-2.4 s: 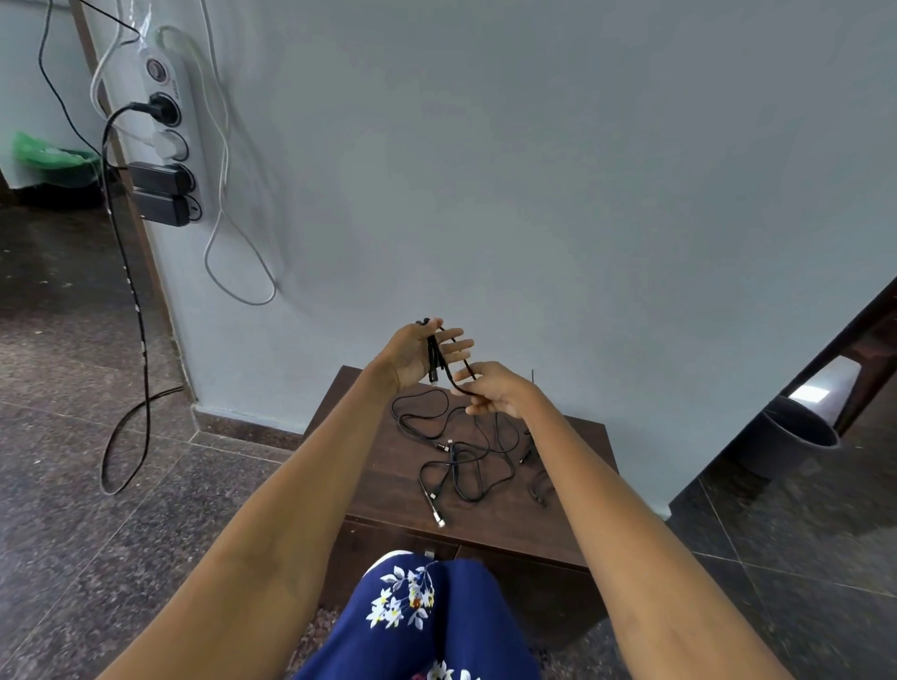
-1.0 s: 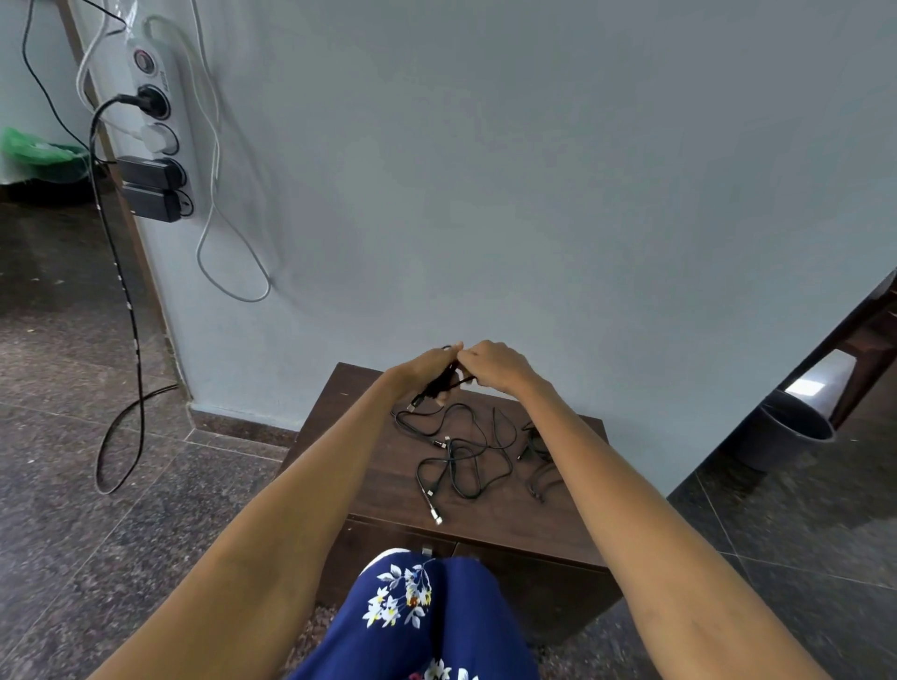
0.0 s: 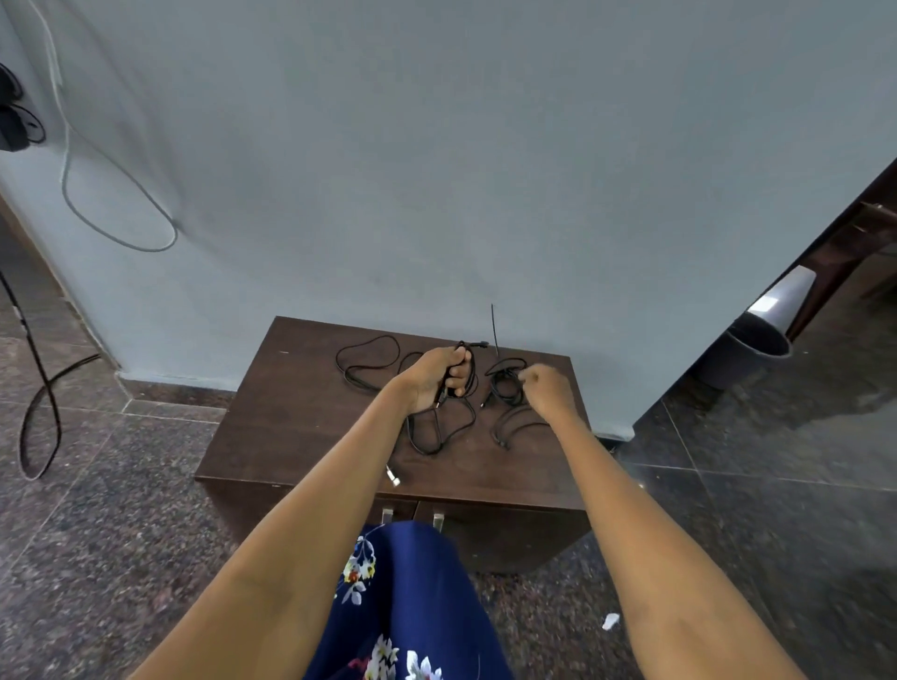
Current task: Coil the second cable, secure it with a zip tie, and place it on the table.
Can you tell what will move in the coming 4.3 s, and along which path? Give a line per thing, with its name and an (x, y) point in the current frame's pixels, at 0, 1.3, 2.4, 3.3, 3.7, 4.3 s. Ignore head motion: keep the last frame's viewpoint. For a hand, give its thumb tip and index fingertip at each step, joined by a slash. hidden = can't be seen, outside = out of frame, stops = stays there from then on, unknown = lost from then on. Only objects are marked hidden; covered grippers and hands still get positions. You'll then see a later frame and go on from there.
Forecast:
black cable: (458, 372) (384, 329) (398, 322) hidden hidden (387, 362)
black zip tie: hidden (462, 312) (377, 305) (400, 327) (401, 314) (411, 319)
left hand: (462, 355)/(467, 365) (371, 318)/(384, 323) (389, 319)/(402, 339) (369, 335)/(379, 327) (388, 311)/(389, 318) (411, 317)/(405, 331)
right hand: (534, 385)/(520, 383) (473, 298)/(469, 303) (421, 323)/(421, 309) (397, 326)/(404, 333) (402, 317)/(405, 331) (413, 323)/(416, 319)

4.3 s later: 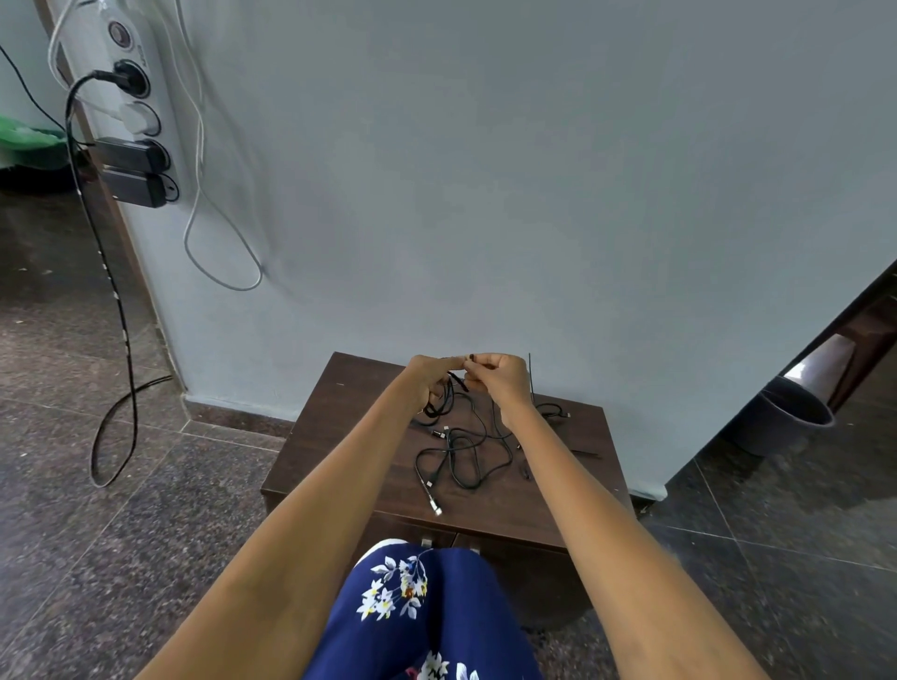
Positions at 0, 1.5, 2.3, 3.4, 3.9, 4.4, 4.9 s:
black cable: (440, 397) (447, 397) (454, 392) (449, 393) (452, 397) (447, 392) (393, 391)
black zip tie: (464, 360) (466, 367) (484, 362) (475, 340) (484, 324) (491, 317) (388, 324)
left hand: (464, 359)/(456, 370) (466, 366)/(463, 374) (464, 371)/(471, 379) (463, 360)/(466, 367) (467, 369)/(456, 376) (458, 361)/(455, 373) (364, 374)/(374, 383)
right hand: (466, 364)/(468, 360) (472, 371)/(468, 366) (516, 341)/(510, 344) (462, 346)/(462, 350) (476, 350)/(475, 356) (468, 340)/(465, 356) (387, 393)/(392, 396)

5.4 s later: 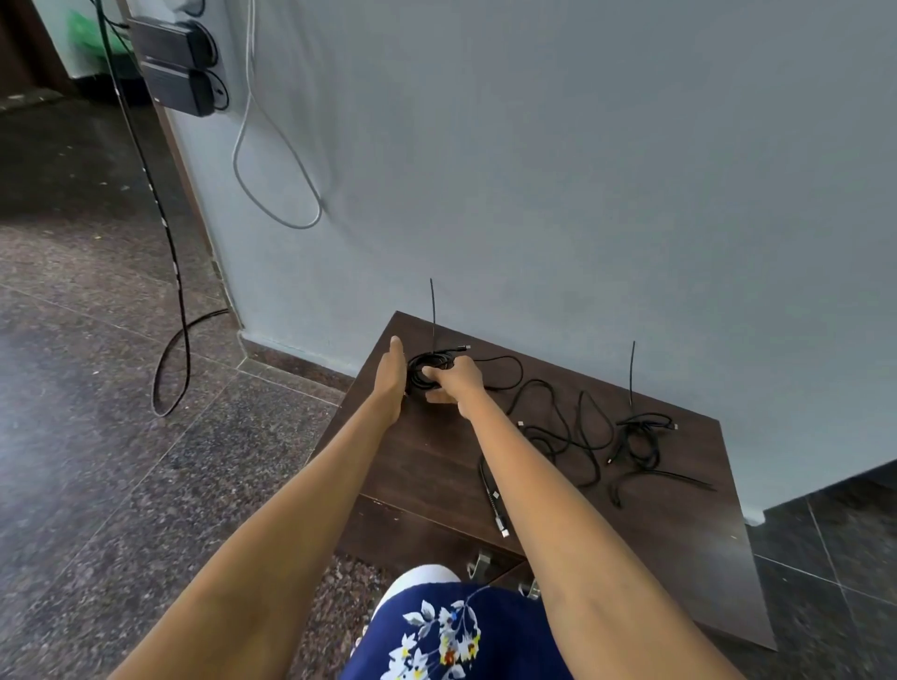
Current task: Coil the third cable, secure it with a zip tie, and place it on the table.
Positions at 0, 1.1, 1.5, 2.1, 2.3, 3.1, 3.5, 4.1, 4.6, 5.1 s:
black cable with silver plugs: (507, 400) (528, 354) (557, 358) (511, 356) (500, 345) (519, 357) (538, 351) (529, 356) (518, 383) (543, 373)
left hand: (393, 340)/(402, 354) (516, 320)/(532, 339) (549, 328)/(574, 345) (516, 277)/(514, 304) (519, 319)/(533, 354) (539, 305)/(549, 331) (545, 340)/(560, 393) (536, 304)/(553, 333) (540, 365)/(549, 393) (569, 339)/(574, 368)
right hand: (426, 372)/(445, 367) (535, 354)/(537, 354) (591, 333)/(587, 308) (518, 371)/(517, 395) (520, 343)/(535, 376) (520, 385)/(512, 415) (581, 313)/(600, 354) (546, 385)/(535, 429) (598, 341)/(600, 358) (587, 381)/(578, 401)

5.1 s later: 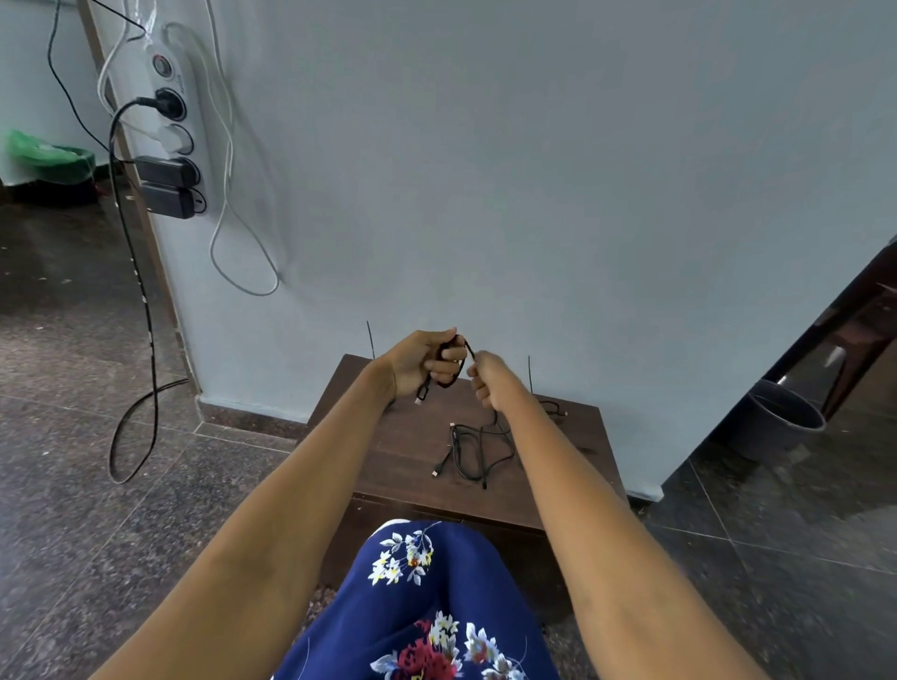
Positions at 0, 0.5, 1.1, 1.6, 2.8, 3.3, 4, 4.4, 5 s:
black cable with silver plugs: (448, 363) (434, 374) (458, 377) (462, 375) (473, 419) (470, 416) (466, 420) (448, 408) (421, 398)
black zip tie: (577, 444) (577, 444) (577, 444) (577, 444) hidden hidden (530, 449) (534, 381) (469, 401)
left hand: (456, 335)/(459, 348) (444, 345)/(446, 347) (475, 347)/(480, 374) (461, 342)/(465, 358) (476, 391)/(480, 402) (471, 392)/(475, 403) (469, 397)/(472, 409) (437, 388)/(448, 401) (411, 377)/(431, 393)
right hand: (477, 365)/(470, 375) (447, 378)/(443, 413) (500, 329)/(487, 349) (483, 338)/(455, 361) (538, 450)/(534, 450) (538, 452)/(535, 453) (534, 449)/(531, 447) (536, 371)/(537, 376) (509, 404)/(509, 403)

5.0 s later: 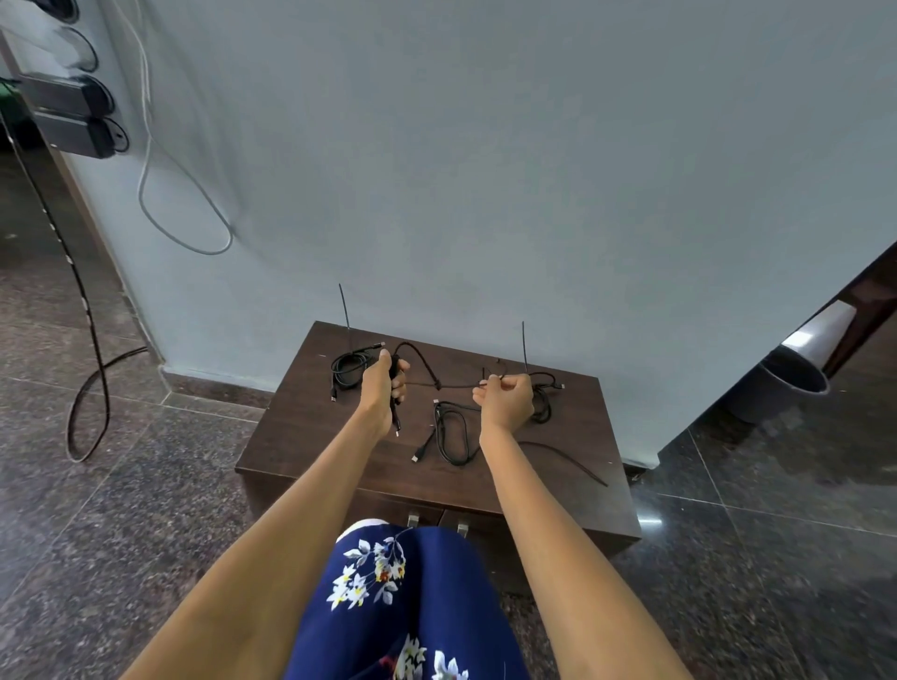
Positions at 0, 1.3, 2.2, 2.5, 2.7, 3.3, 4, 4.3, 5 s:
black cable with silver plugs: (397, 377) (418, 381) (409, 401) (428, 393) (416, 400) (400, 408) stops
black zip tie: (451, 386) (387, 346) (418, 379) (420, 371) (428, 379) (420, 379) stops
left hand: (386, 353)/(409, 372) (397, 354)/(408, 363) (395, 373)/(404, 363) (421, 369)/(407, 364) (425, 372)/(424, 387) (417, 375)/(412, 384) stops
right hand: (500, 383)/(500, 384) (433, 348)/(435, 353) (429, 371)/(433, 381) (436, 368)/(442, 373) (438, 373)/(438, 380) (435, 371)/(437, 360) (432, 377)/(432, 369) stops

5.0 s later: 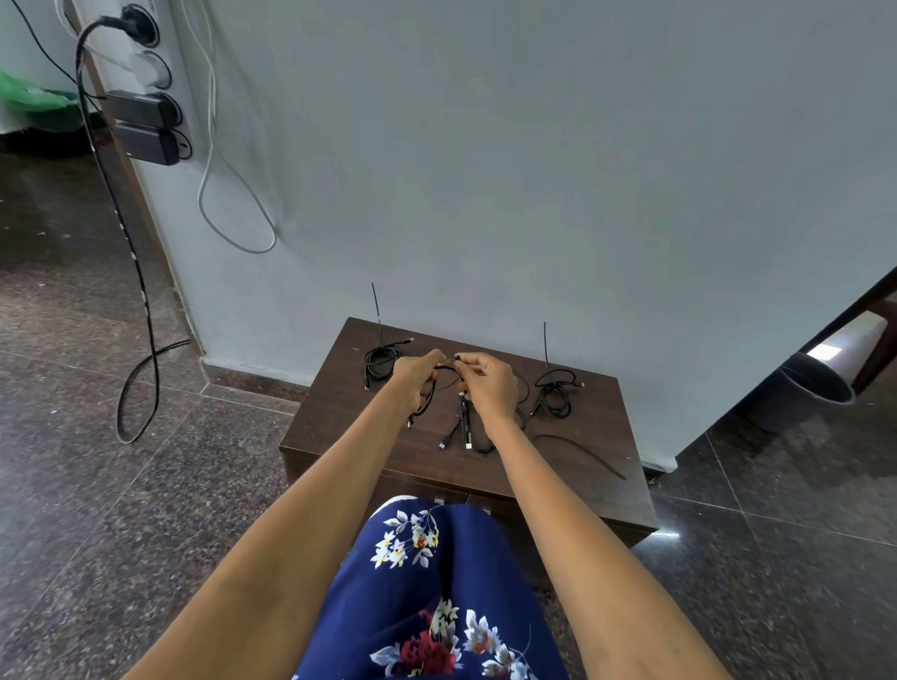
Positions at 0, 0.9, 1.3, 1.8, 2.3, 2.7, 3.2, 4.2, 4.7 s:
black cable with silver plugs: (428, 393) (428, 394) (428, 395) (429, 394) (433, 390) (446, 381) (445, 375) (458, 367) (454, 376)
black zip tie: (451, 360) (450, 360) (452, 361) (450, 361) (458, 360) (468, 348) (479, 329) (506, 295) (449, 308)
left hand: (443, 363)/(442, 370) (445, 363)/(441, 370) (449, 363)/(443, 371) (447, 363)/(441, 371) (454, 364)/(453, 369) (461, 349)/(463, 352) (461, 345)/(467, 353) (472, 339)/(455, 343) (435, 345)/(447, 357)
right hand: (457, 363)/(456, 358) (452, 364)/(452, 361) (453, 365)/(454, 362) (452, 364)/(452, 361) (463, 363)/(461, 360) (474, 350)/(472, 354) (481, 323)/(481, 328) (488, 313)/(486, 328) (459, 382)/(456, 381)

